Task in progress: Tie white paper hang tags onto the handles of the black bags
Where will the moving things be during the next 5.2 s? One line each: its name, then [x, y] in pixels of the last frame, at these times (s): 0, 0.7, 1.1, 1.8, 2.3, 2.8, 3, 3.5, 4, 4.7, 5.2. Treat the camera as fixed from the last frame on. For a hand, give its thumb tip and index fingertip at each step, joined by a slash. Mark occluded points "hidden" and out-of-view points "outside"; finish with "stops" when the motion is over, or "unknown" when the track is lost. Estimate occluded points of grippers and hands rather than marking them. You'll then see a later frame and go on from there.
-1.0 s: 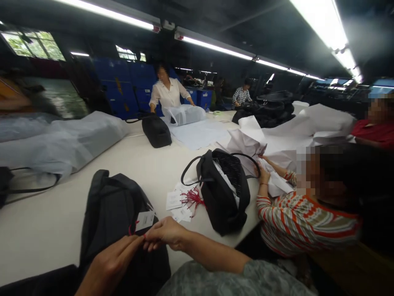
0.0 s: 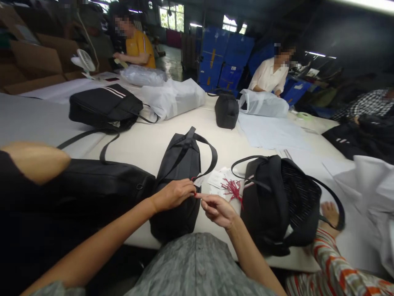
white hang tag with red string: [198, 183] [201, 184] [201, 184] [200, 184] [193, 185] [189, 186] [189, 189] [191, 185] [203, 182] [209, 185] [196, 189]
left hand: [195, 193]/[196, 196] [191, 188]/[189, 189] [192, 189]/[192, 190] [191, 187]/[192, 188] [191, 187]/[190, 187] [189, 188]/[188, 189] [190, 187]/[189, 189] [191, 184]/[190, 184] [194, 190]/[195, 189] [203, 189]/[203, 188] [200, 192]/[199, 199]
right hand: [204, 199]/[197, 197] [191, 189]/[191, 188] [194, 190]/[193, 192] [194, 188]/[194, 190] [192, 189]/[191, 188] [189, 188]/[190, 190] [188, 187]/[189, 189] [191, 183]/[193, 186] [199, 184]/[198, 187] [215, 182]/[211, 184] [198, 198]/[189, 189]

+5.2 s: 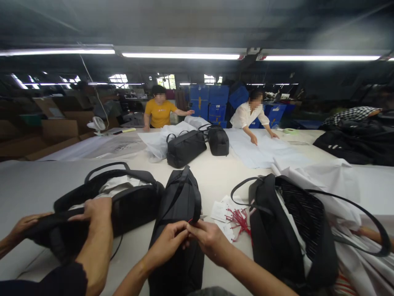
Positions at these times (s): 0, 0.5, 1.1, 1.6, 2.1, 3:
white hang tag with red string: [190, 226] [197, 219] [196, 222] [198, 214] [193, 213] [217, 241]
left hand: [193, 230]/[194, 238] [187, 232]/[190, 240] [187, 232]/[188, 236] [179, 218]/[175, 218] [197, 222]/[198, 226] [182, 198]/[181, 201]
right hand: [192, 236]/[182, 228] [198, 238]/[196, 237] [199, 238]/[194, 240] [216, 236]/[215, 222] [213, 227]/[211, 209] [219, 238]/[216, 240]

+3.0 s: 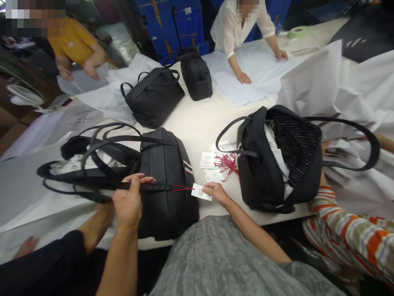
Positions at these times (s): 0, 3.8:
black bag with handles: [165, 183] [205, 108]
black bag with handles: [155, 97] [186, 180]
left hand: [138, 175]/[142, 176] [132, 210]/[151, 201]
right hand: [202, 190]/[202, 190] [200, 176]/[198, 182]

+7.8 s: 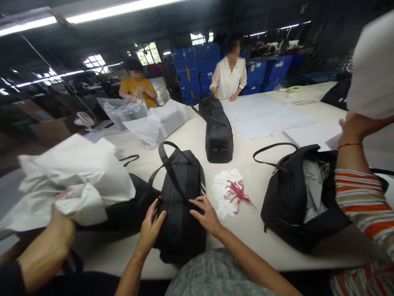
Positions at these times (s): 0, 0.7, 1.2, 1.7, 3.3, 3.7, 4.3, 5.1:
white hang tag with red string: hidden hidden hidden hidden hidden hidden [204, 241] [210, 223]
left hand: [162, 209]/[160, 199] [170, 208]/[162, 199] [171, 211]/[162, 202] [172, 211]/[161, 204] [236, 225]/[236, 224] [230, 229]/[230, 228] [206, 216]/[206, 220] [205, 221]/[208, 216]
right hand: [192, 212]/[190, 200] [204, 190]/[202, 194] [204, 191]/[200, 193] [218, 202]/[216, 204] unknown

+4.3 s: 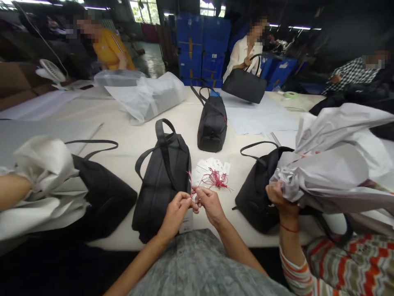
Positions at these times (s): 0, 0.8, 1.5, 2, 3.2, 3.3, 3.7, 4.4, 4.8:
white hang tag with red string: [187, 220] [194, 205] [179, 214] [182, 205] [173, 182] [172, 181] [173, 189] [177, 186] [177, 185]
left hand: [192, 198]/[191, 202] [190, 203]/[194, 198] [162, 184]/[164, 185] [167, 178]/[169, 177] [162, 198]/[165, 197] [162, 197]/[165, 197] [163, 197]/[165, 194] [169, 197]/[172, 193] [169, 196]/[173, 191]
right hand: [196, 190]/[192, 190] [186, 202]/[184, 208] [180, 184]/[182, 184] [172, 180]/[169, 181] [159, 196]/[157, 196] [159, 195]/[159, 196] [173, 188]/[173, 189] [171, 193]/[170, 193] [171, 193]/[170, 189]

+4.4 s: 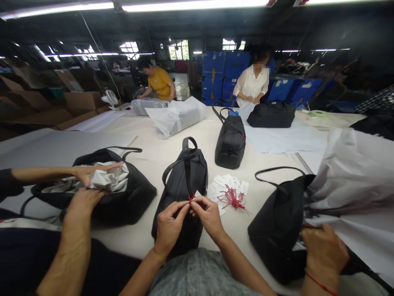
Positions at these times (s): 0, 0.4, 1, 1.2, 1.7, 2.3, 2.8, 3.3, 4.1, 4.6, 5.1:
white hang tag with red string: [196, 197] [197, 196] [201, 197] [202, 195] [202, 198] [203, 200] [200, 197] [200, 198] [204, 201] [203, 200] [201, 198]
left hand: [189, 207]/[191, 203] [189, 206]/[192, 202] [204, 203]/[206, 202] [209, 202]/[211, 202] [202, 202]/[206, 202] [200, 197]/[202, 197] [194, 203]/[197, 203] [190, 206]/[190, 209] [193, 210]/[199, 207] [190, 205]/[190, 207] [187, 203]/[189, 203]
right hand: [191, 203]/[190, 203] [191, 203]/[190, 199] [206, 200]/[204, 199] [211, 200]/[210, 200] [208, 204]/[207, 204] [204, 195]/[201, 196] [199, 201]/[196, 204] [195, 206]/[193, 209] [199, 206]/[198, 214] [194, 207]/[191, 207] [189, 202]/[187, 202]

